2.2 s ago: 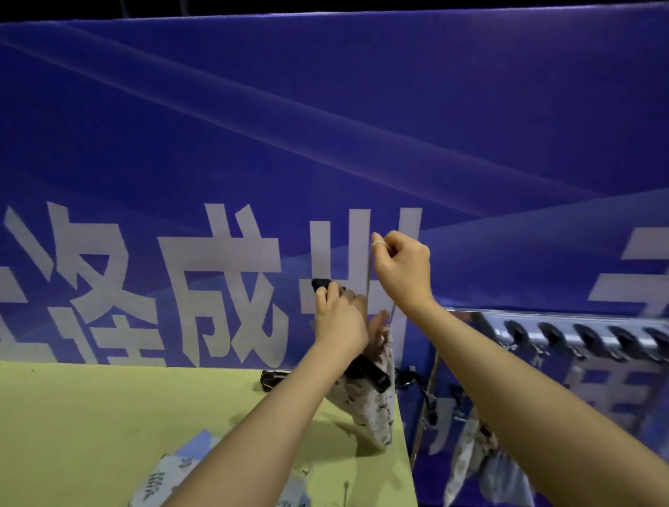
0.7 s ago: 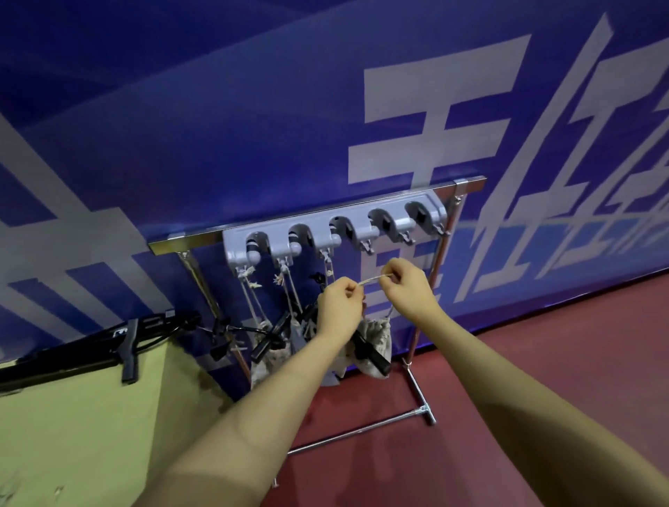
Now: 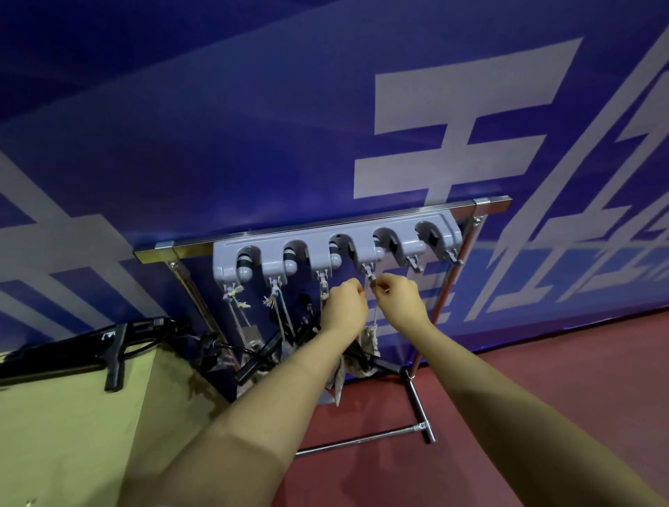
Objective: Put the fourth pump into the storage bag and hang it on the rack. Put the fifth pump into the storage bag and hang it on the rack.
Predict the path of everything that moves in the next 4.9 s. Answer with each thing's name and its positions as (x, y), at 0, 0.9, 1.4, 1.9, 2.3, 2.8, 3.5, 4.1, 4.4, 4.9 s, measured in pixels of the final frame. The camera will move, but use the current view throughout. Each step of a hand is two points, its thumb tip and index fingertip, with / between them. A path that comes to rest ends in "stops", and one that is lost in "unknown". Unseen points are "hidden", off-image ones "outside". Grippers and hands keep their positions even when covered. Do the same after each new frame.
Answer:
black hand pump: (368, 359) (291, 399) hidden hidden hidden hidden hidden hidden hidden hidden
left hand: (359, 291)/(361, 297) (85, 380)/(97, 380) outside outside outside outside outside outside outside outside
right hand: (380, 286)/(376, 299) (138, 378)/(128, 386) outside outside outside outside outside outside (22, 506)/(53, 493) outside

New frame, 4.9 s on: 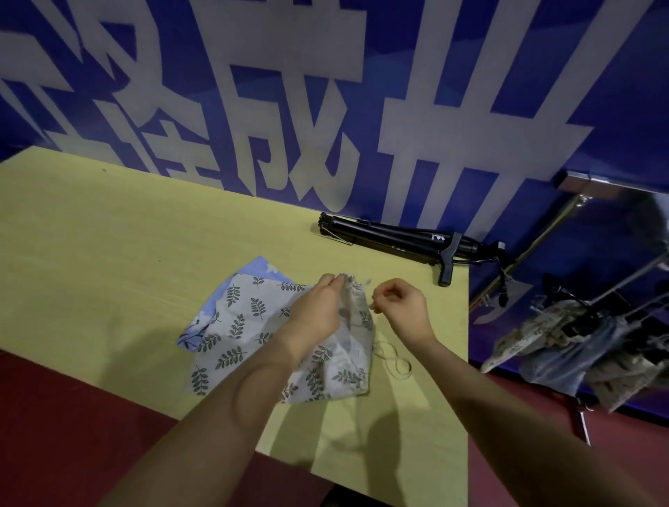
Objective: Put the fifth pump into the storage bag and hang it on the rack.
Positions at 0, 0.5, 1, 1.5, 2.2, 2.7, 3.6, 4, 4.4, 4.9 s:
white leaf-print drawstring bag: (274, 337) (299, 314) (312, 313) (332, 314) (330, 313) (324, 316) (316, 323) (278, 293) (318, 315) (330, 312)
black hand pump: (387, 237) (387, 237) (387, 237) (386, 234) (395, 232) (407, 223) (409, 277) (400, 251) (377, 204) (342, 182)
left hand: (322, 308)/(342, 269) (297, 241)/(316, 199) (308, 243)/(316, 203) (334, 241)/(345, 220) (335, 238)/(346, 223) (327, 247)/(339, 221) (343, 275)/(359, 219) (346, 256)/(348, 238) (353, 237)/(339, 226) (332, 230)/(312, 227)
right hand: (377, 297)/(375, 297) (328, 269)/(324, 266) (342, 243)/(343, 229) (391, 235)/(390, 221) (408, 238)/(401, 222) (410, 241)/(421, 220) (404, 277)/(391, 253) (385, 266)/(379, 236) (382, 261)/(389, 231) (363, 209)/(359, 210)

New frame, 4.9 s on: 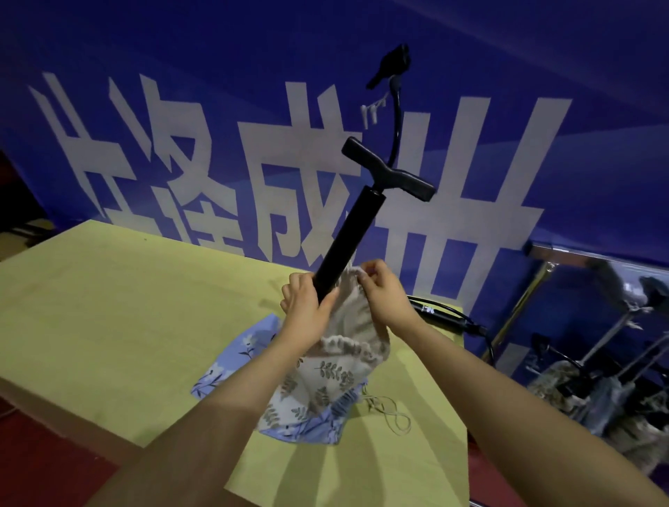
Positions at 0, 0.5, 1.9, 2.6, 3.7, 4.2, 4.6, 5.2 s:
white leaf-print drawstring bag: (332, 364) (336, 358) (338, 367) (337, 371) (328, 352) (350, 326) (392, 336) (389, 366)
black hand pump: (343, 249) (358, 254) (328, 300) (332, 298) (341, 282) (338, 242) (304, 202) (416, 246)
left hand: (334, 286)/(318, 284) (337, 294)/(328, 281) (331, 266)/(327, 246) (345, 266)/(329, 251) (343, 251)/(353, 231) (348, 236)/(343, 227) (369, 215)/(367, 216) (408, 248)/(400, 255)
right hand: (359, 269)/(356, 270) (345, 257)/(352, 249) (365, 310)/(359, 296) (356, 303)/(344, 301) (372, 218)/(373, 243) (380, 133)/(370, 175) (371, 117)/(357, 155) (470, 90)/(444, 133)

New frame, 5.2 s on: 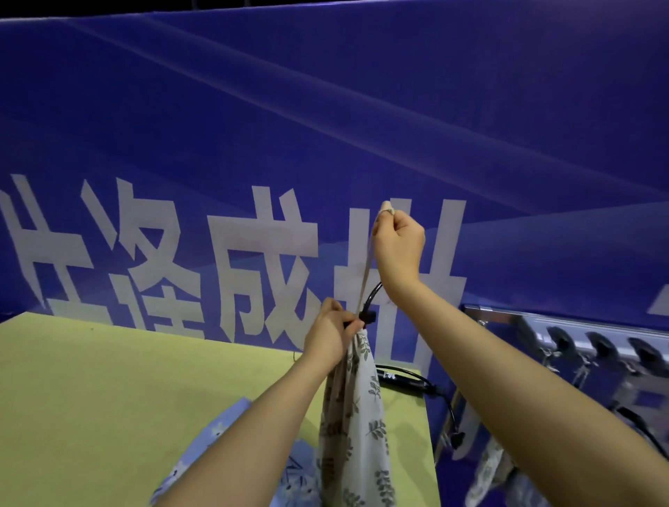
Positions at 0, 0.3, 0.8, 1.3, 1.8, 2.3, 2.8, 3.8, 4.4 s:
white leaf-print drawstring bag: (355, 429) (377, 425) (505, 445) outside outside outside outside outside outside
black hand pump: (367, 316) (404, 314) (546, 352) outside outside outside outside outside outside
left hand: (362, 318)/(357, 324) (391, 315)/(387, 319) (506, 344)/(492, 360) (632, 436)/(615, 453) outside outside outside outside (592, 371)/(598, 372)
right hand: (390, 204)/(377, 231) (433, 200)/(417, 229) (545, 225)/(527, 262) outside outside outside outside outside (627, 379)/(630, 385)

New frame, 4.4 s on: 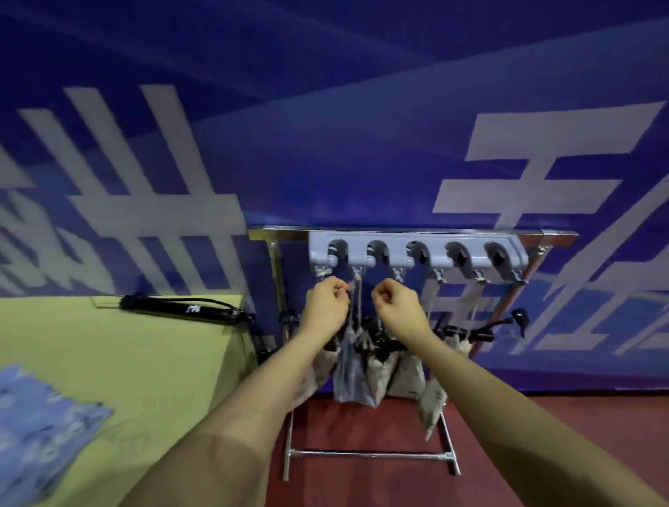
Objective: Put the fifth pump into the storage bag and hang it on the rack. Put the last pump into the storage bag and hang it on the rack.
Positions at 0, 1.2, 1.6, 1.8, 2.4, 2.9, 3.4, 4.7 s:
blue floral drawstring bag: (42, 434) outside outside outside outside outside outside outside
left hand: (339, 291)/(349, 290) (72, 457)/(63, 440) outside outside (0, 445)/(13, 388) outside outside (84, 320)/(81, 285)
right hand: (373, 294)/(373, 300) (110, 431)/(101, 417) (72, 424)/(79, 433) (82, 404)/(93, 412) (106, 400)/(114, 397) (18, 407)/(18, 408) outside (155, 312)/(162, 293)

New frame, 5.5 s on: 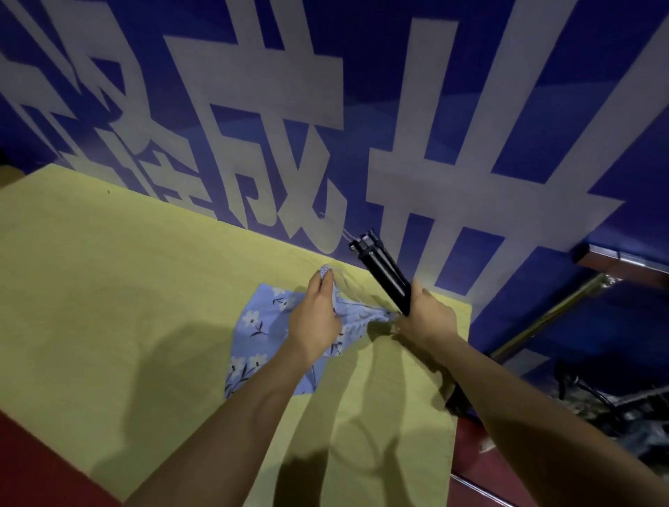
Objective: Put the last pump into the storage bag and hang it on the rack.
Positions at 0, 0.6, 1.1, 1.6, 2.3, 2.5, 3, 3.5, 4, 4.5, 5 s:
blue floral drawstring bag: (274, 335) (302, 336) (311, 380) (297, 368) (269, 380) (267, 382) (236, 355) (230, 354) (262, 377) (274, 385) (273, 376)
black hand pump with white logo: (410, 303) (420, 344) (414, 346) (402, 363) (385, 370) (386, 368) (378, 354) (337, 291) (293, 226) (269, 196) (280, 183)
left hand: (329, 312)/(329, 268) (300, 299)/(278, 225) (299, 315)/(328, 275) (295, 320)/(299, 271) (276, 339)/(293, 271) (269, 338)/(297, 275) (300, 359)/(314, 296) (307, 306)/(285, 284) (283, 280)/(258, 276) (278, 267)/(255, 270) (281, 262)/(257, 264)
right hand: (394, 313)/(408, 289) (403, 355)/(414, 323) (393, 350)/(409, 322) (380, 375)/(389, 343) (368, 372)/(363, 344) (369, 367)/(361, 340) (352, 346)/(344, 319) (335, 332)/(326, 303) (300, 351)/(299, 344) (310, 347)/(296, 329) (307, 338)/(290, 302)

